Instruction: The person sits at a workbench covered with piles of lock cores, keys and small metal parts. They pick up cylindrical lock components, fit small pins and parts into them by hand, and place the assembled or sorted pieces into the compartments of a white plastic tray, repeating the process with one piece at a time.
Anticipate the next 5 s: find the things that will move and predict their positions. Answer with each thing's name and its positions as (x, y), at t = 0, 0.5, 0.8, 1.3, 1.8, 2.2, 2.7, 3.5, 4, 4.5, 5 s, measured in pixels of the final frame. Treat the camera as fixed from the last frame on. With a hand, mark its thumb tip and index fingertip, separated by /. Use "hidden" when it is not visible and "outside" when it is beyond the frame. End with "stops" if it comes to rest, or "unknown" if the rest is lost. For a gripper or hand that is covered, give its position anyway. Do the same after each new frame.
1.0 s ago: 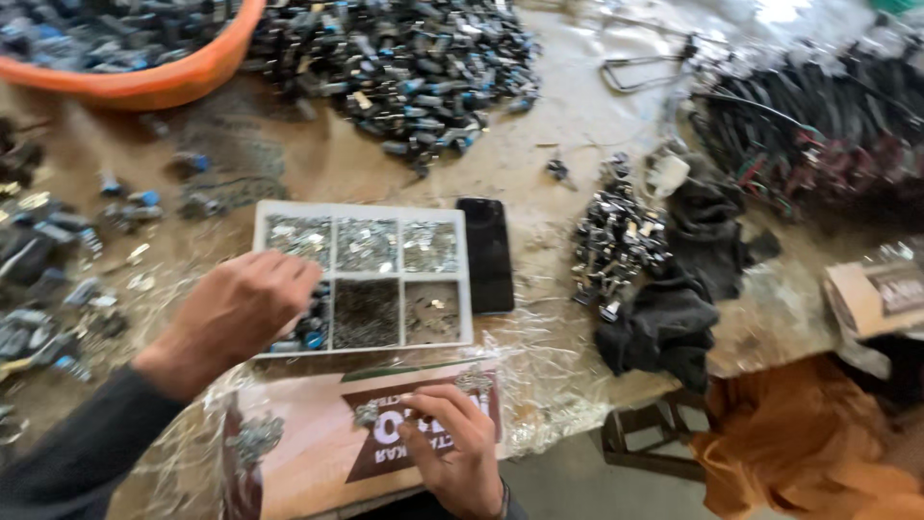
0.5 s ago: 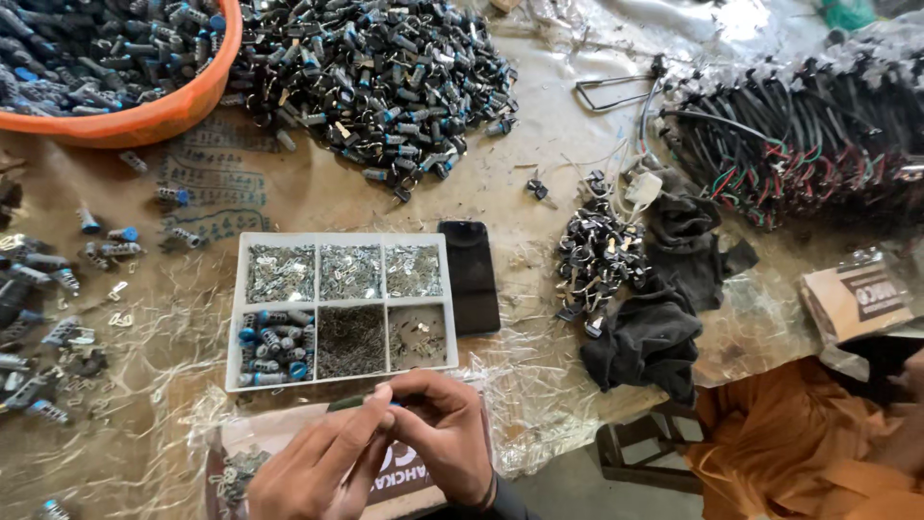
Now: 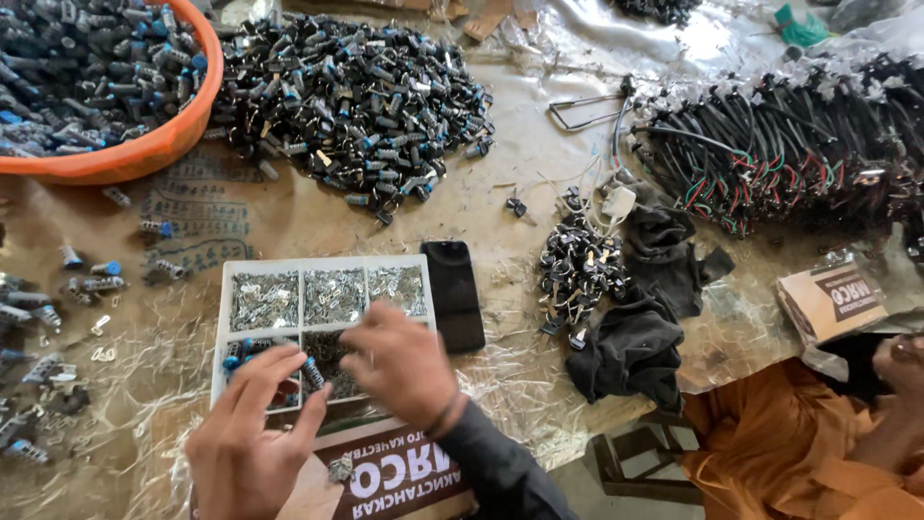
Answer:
grey cylindrical lock core with blue cap: (312, 373) (323, 360) (324, 360) (323, 361) (330, 365) (334, 364) (337, 369) (328, 357) (325, 357) (334, 360) (336, 361)
left hand: (321, 394)/(296, 361) (328, 380)/(309, 345) (331, 378)/(310, 344) (333, 377)/(312, 346) (334, 383)/(320, 349) (337, 382)/(320, 349) (343, 385)/(320, 353) (335, 374)/(311, 344) (331, 377)/(310, 344) (335, 383)/(322, 345) (340, 381)/(337, 352)
right hand: (345, 365)/(346, 344) (339, 363)/(335, 353) (346, 373)/(343, 359) (349, 359)/(344, 355) (356, 359)/(354, 361) (363, 352)/(362, 355) (355, 358)/(360, 365) (349, 364)/(343, 344) (356, 361)/(361, 361) (363, 365)/(361, 362) (362, 371)/(361, 363)

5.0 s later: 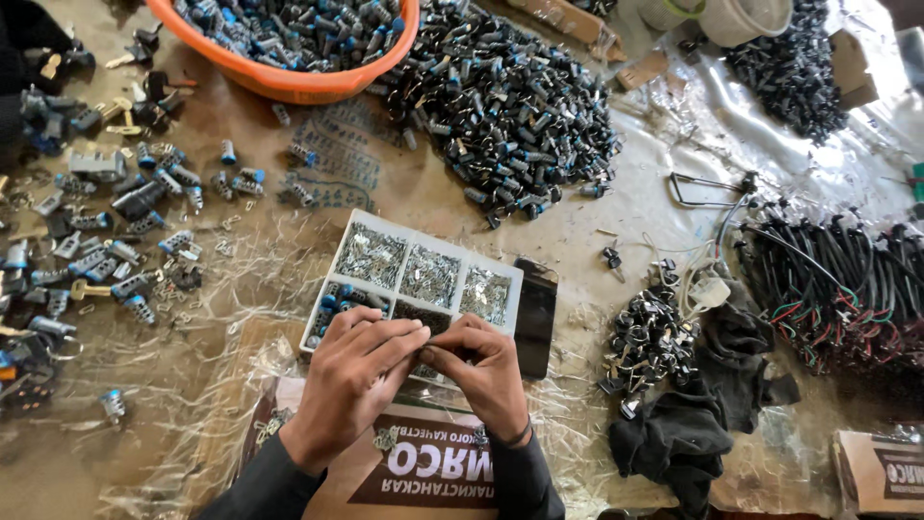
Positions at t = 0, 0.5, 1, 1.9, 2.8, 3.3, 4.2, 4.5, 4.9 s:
left hand: (411, 358)/(424, 331) (410, 355)/(418, 324) (415, 338)/(417, 315) (420, 351)/(423, 329) (421, 357)/(416, 316) (423, 362)/(422, 321) (412, 352)/(415, 313) stops
right hand: (428, 356)/(429, 348) (431, 350)/(428, 347) (435, 331)/(434, 335) (435, 346)/(432, 346) (443, 334)/(443, 346) (436, 345)/(435, 342) (426, 320)/(430, 313) (419, 344)/(419, 321) (419, 337)/(419, 317)

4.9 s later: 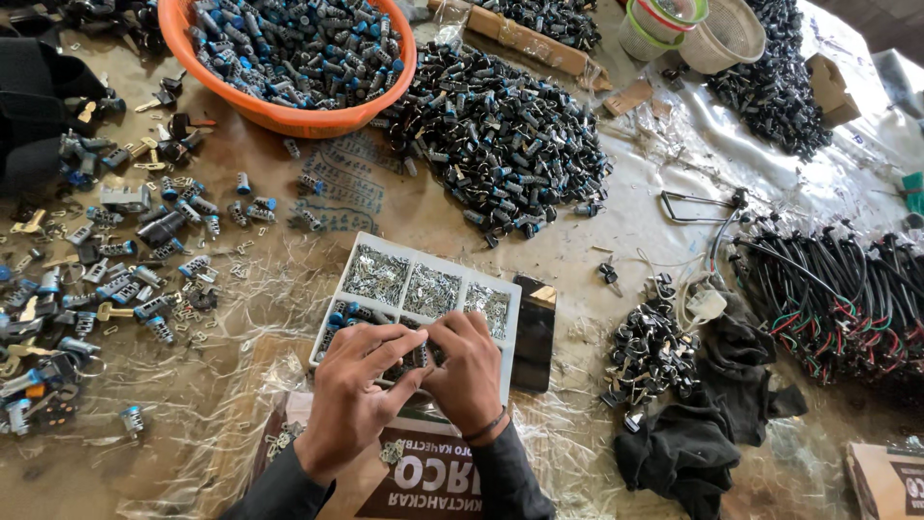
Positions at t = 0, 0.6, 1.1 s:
right hand: (423, 356)/(422, 337) (433, 337)/(435, 334) (431, 356)/(429, 357)

